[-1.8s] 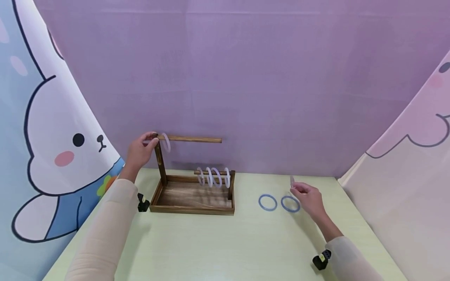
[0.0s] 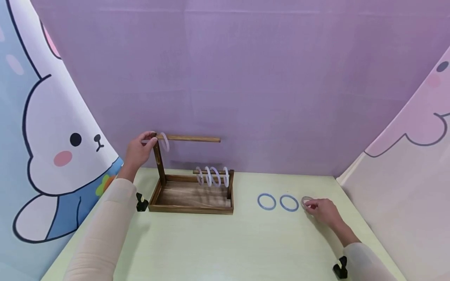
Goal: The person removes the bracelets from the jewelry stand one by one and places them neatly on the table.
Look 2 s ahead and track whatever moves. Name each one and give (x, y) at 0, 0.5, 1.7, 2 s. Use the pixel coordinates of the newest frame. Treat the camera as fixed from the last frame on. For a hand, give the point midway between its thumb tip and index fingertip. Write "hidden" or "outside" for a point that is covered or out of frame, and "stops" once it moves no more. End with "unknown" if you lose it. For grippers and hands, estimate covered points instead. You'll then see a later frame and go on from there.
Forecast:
right hand: (305, 209) (305, 211) (299, 199) (292, 194)

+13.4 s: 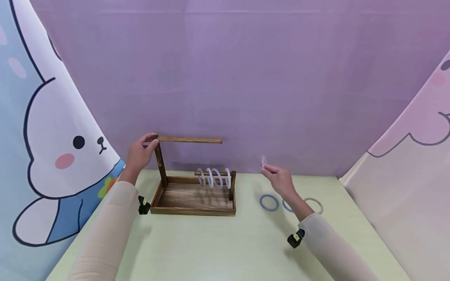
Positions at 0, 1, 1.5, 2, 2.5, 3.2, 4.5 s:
pale pink bracelet: (264, 163) (290, 180) (307, 189) (321, 196) (331, 202) (333, 204) (335, 206)
right hand: (260, 168) (287, 185) (303, 193) (318, 200) (326, 205) (328, 208) (328, 209)

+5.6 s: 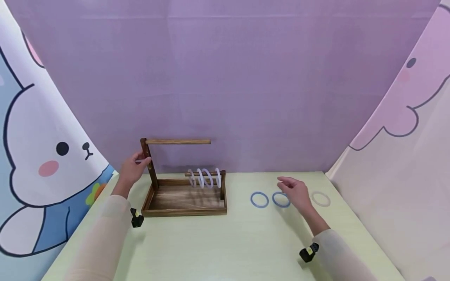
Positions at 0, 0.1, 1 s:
right hand: (277, 181) (270, 182) (220, 188)

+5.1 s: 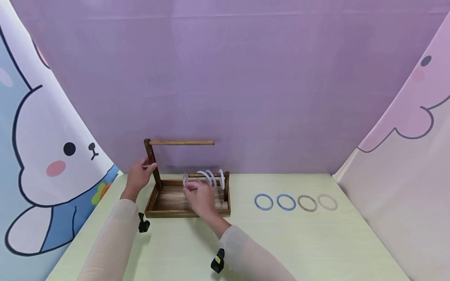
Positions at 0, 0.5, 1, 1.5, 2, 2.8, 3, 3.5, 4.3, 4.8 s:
mauve translucent bracelet: (186, 181) (188, 189) (197, 202) (215, 207) (236, 211) (258, 219) (261, 221) (266, 223) stops
right hand: (181, 189) (185, 196) (196, 211) (213, 215) (232, 219) (256, 229) (260, 231) (264, 232) stops

